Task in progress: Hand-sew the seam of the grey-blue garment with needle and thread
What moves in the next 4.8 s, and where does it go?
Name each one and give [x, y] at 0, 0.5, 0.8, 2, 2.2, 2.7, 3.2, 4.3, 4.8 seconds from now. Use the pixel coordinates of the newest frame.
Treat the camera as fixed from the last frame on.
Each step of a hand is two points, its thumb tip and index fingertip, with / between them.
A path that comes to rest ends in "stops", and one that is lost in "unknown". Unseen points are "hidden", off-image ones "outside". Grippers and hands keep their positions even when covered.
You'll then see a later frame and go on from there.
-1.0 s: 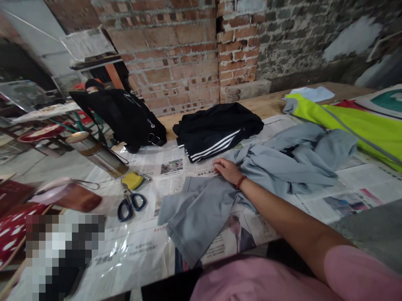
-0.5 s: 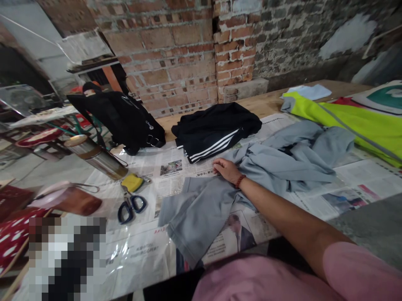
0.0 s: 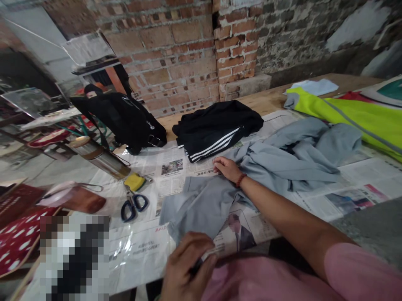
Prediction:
sewing needle with thread: hidden hidden hidden hidden hidden hidden [204, 188] hidden [201, 180]
left hand: [212, 260]/[213, 249] [201, 221]/[208, 219] [192, 187]/[199, 187] [201, 192]/[201, 191] [201, 191]/[201, 192] [203, 191]/[202, 192] stops
right hand: [216, 164]/[213, 163] [227, 154]/[226, 153] [227, 152]/[228, 152] [213, 173]/[209, 175] [214, 183]/[206, 188] [212, 186]/[208, 192] [210, 188]/[204, 193] [206, 191]/[205, 194] [208, 178]/[206, 179]

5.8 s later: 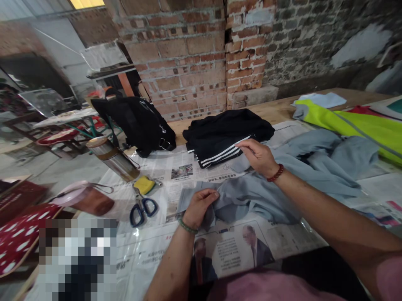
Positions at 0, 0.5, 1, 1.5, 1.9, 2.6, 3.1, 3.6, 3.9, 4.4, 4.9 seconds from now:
grey-blue garment: [288, 171] [282, 175] [284, 175] [282, 162] [282, 178] stops
sewing needle with thread: [229, 173] [232, 175] [235, 176] [237, 195] [238, 217] [226, 208] [226, 205] [229, 194] [223, 198] [227, 187] hidden
left hand: [221, 195]/[219, 198] [218, 193]/[217, 196] [216, 206]/[223, 201] [221, 202]/[222, 205] [222, 202]/[222, 203] [222, 202]/[222, 202] [224, 204]/[225, 205] [223, 200]/[224, 200] stops
right hand: [242, 147]/[236, 148] [233, 189]/[225, 187] [241, 181]/[234, 178] [275, 176]/[273, 174] [245, 224]/[244, 228] [227, 209]/[228, 214] [225, 205]/[227, 211] [236, 190]/[233, 193] [224, 197]/[224, 199] [226, 184]/[230, 187] [227, 172]/[228, 171]

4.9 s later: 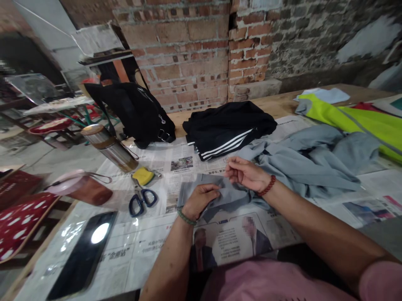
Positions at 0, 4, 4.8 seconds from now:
grey-blue garment: [284, 169] [294, 168] [284, 164]
left hand: [222, 194]/[223, 192] [223, 223]/[212, 202] [214, 183]/[214, 183]
right hand: [228, 164]/[229, 163] [227, 165]/[223, 167] [248, 146]/[247, 147]

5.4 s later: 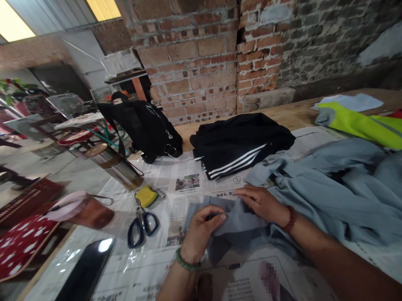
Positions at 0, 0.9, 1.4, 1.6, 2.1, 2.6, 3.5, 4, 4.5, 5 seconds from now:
grey-blue garment: [308, 192] [308, 192] [309, 193] [309, 193] [310, 194] [310, 193] [311, 194] [318, 200] [317, 193] [309, 202]
sewing needle with thread: hidden hidden hidden hidden [229, 213] [233, 208] [241, 199] [237, 208] [234, 218] [231, 228]
left hand: [227, 215]/[224, 216] [228, 214]/[224, 215] [228, 214]/[225, 215] [230, 215]/[227, 216] [234, 215]/[230, 218] [232, 213]/[228, 215] [233, 213]/[231, 219] [230, 219]/[230, 220] [227, 225]/[228, 216] [227, 222]/[226, 216]
right hand: [241, 195]/[233, 196] [242, 213]/[230, 219] [242, 214]/[232, 222] [241, 215]/[232, 223] [238, 216]/[228, 210] [233, 224]/[229, 215] [248, 195]/[244, 200] [240, 187]/[236, 191] [239, 185]/[232, 187] [238, 237]/[232, 242]

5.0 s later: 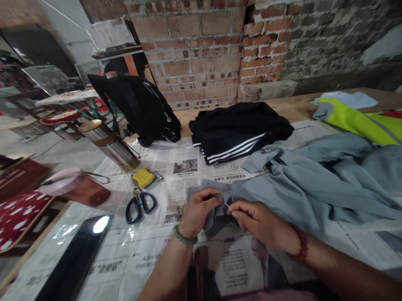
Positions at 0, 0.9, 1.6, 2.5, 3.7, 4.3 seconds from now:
sewing needle with thread: [227, 206] [228, 203] hidden [233, 198] [226, 198] [223, 196]
left hand: [224, 200]/[223, 196] [225, 201]/[231, 200] [228, 201]/[237, 202] [228, 203]/[236, 204] [219, 199]/[224, 183] [218, 196]/[218, 181]
right hand: [233, 213]/[227, 217] [231, 209]/[231, 217] [250, 188]/[246, 184] [240, 202]/[236, 198] [246, 203]/[245, 205] [245, 203]/[243, 207]

